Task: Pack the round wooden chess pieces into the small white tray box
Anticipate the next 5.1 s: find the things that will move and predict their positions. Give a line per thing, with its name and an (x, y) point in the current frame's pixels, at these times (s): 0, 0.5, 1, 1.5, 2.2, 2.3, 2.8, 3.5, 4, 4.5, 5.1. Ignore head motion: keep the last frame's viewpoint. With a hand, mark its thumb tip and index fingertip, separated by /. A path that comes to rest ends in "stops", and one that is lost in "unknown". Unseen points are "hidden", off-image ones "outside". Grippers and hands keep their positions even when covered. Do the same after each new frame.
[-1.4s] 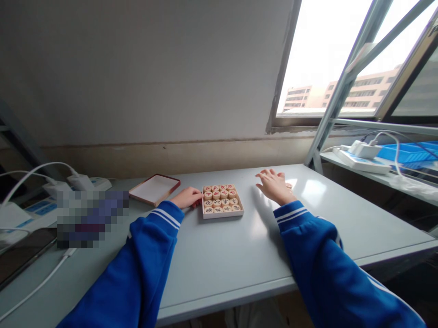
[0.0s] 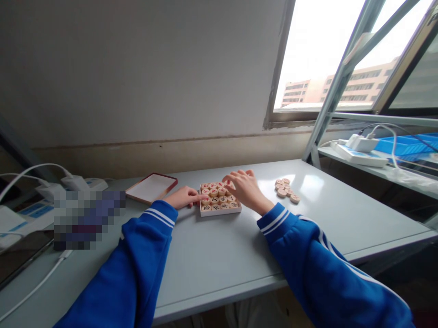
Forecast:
round wooden chess piece: hidden hidden hidden (245, 184) (216, 196) stops
round wooden chess piece: hidden hidden hidden hidden (265, 188) (265, 188) (265, 188) (264, 188) (230, 189) (223, 194) (223, 194)
right hand: (227, 185)/(226, 183) (273, 184)/(270, 183) (262, 181)/(260, 181) (245, 184)/(247, 185) (218, 200)/(218, 194) (217, 200)/(217, 194) (219, 199)/(216, 191) (263, 187)/(265, 187) (228, 195)/(229, 190) (224, 200)/(222, 192) (223, 199)/(222, 194)

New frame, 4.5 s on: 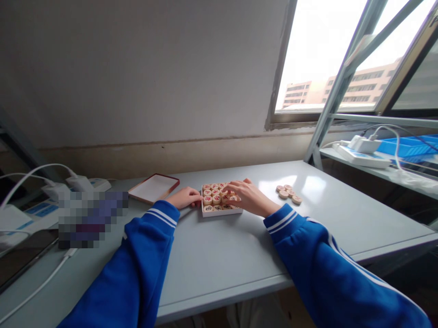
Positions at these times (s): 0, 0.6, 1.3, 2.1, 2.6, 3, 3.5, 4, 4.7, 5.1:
round wooden chess piece: (287, 187) (287, 187) (287, 187) (287, 187) (287, 187) (287, 187) (287, 187) (287, 187) (278, 187) (273, 187)
round wooden chess piece: (280, 188) (280, 188) (280, 188) (280, 188) (280, 188) (280, 188) (280, 188) (280, 188) (279, 188) (270, 189)
right hand: (226, 200)/(224, 193) (225, 199)/(224, 195) (225, 199)/(224, 195) (217, 200)/(222, 194) (217, 201)/(223, 196) (218, 200)/(223, 196) (218, 200)/(223, 196) (218, 201)/(223, 196) (277, 186)/(280, 191) (270, 194)/(267, 188)

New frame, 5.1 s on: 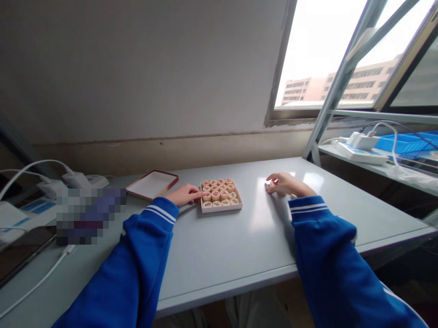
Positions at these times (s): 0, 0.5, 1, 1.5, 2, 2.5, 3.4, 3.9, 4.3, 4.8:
round wooden chess piece: (272, 183) (247, 180) (234, 190) stops
round wooden chess piece: (269, 185) (270, 185) (270, 185) (270, 185) (270, 185) (260, 183) (241, 179) (208, 198) stops
right hand: (269, 190)/(266, 184) (246, 184)/(246, 181) (234, 194)/(233, 190) (234, 194)/(231, 189) (234, 195)/(232, 189) (246, 182)/(244, 178) (240, 181)/(238, 179) (213, 205)/(208, 197) (211, 204)/(205, 200) (212, 201)/(207, 202)

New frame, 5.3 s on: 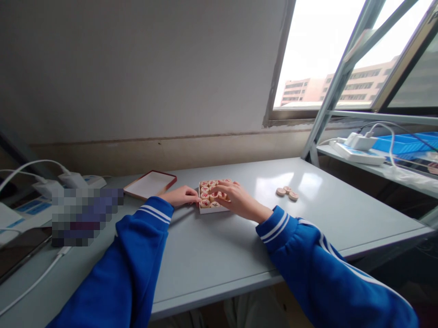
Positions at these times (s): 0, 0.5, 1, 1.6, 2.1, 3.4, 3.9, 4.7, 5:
round wooden chess piece: (281, 191) (280, 193) (215, 197) (213, 202) stops
round wooden chess piece: (287, 190) (287, 190) (287, 190) (287, 190) (287, 190) (226, 199) stops
round wooden chess piece: (293, 196) (293, 196) (293, 196) (293, 196) (293, 196) (293, 196) (293, 196) (283, 195) (245, 192)
right hand: (215, 196)/(212, 195) (280, 194)/(280, 194) (217, 201)/(216, 197) (217, 203)/(215, 200) (220, 201)/(217, 200) (228, 202)/(224, 194) (230, 200)/(227, 198) (279, 193)/(281, 193) (244, 194)/(242, 190)

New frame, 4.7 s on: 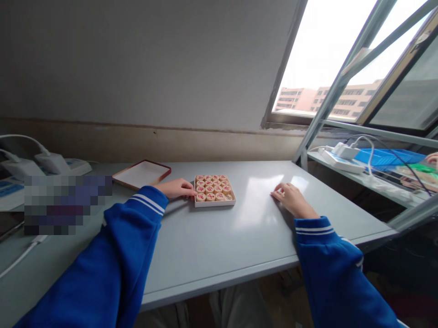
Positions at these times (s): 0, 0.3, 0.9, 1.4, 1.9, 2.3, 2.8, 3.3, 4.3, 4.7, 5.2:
red-edged printed cardboard box lid: (142, 174) (142, 174) (142, 174) (142, 174) (142, 174) (142, 174) (142, 174) (142, 174) (142, 174) (141, 173) (206, 147)
round wooden chess piece: (276, 194) (242, 188) (230, 194) stops
left hand: (199, 194)/(192, 201) (199, 194)/(191, 201) (198, 194)/(192, 201) (200, 193)/(191, 200) (195, 189)/(189, 194) (198, 187)/(190, 194) (199, 187)/(191, 193) (195, 179)/(193, 177) (187, 175)/(187, 168) (162, 175)/(161, 178) (186, 141)/(190, 145)
right hand: (272, 192)/(273, 193) (240, 190)/(239, 187) (230, 192)/(229, 189) (234, 191)/(230, 190) (235, 191)/(232, 191) (234, 192)/(231, 192) (234, 193)/(231, 193) (235, 194)/(231, 194) (236, 191)/(234, 191) (235, 192)/(234, 193) (239, 186)/(240, 185)

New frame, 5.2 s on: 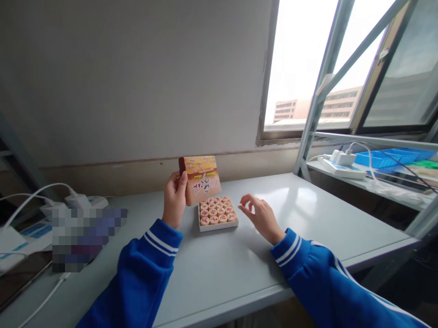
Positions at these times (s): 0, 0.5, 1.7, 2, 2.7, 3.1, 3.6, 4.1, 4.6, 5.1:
red-edged printed cardboard box lid: (201, 179) (228, 203) (215, 212) (217, 213) (217, 213) (217, 213) (216, 210) (205, 185) (172, 199) (172, 199)
left hand: (186, 173)/(190, 175) (210, 191)/(211, 186) (209, 205)/(202, 195) (199, 198)/(197, 193) (192, 195)/(193, 193) (194, 198)/(195, 196) (200, 198)/(198, 191) (189, 190)/(167, 175) (187, 202)/(186, 197) (187, 200)/(185, 205)
right hand: (239, 206)/(240, 205) (250, 189)/(240, 184) (223, 205)/(219, 196) (228, 189)/(230, 186) (218, 196)/(221, 198) (229, 189)/(228, 188) (231, 185)/(230, 180) (243, 179)/(239, 176) (239, 182)/(238, 184) (235, 184)/(234, 186)

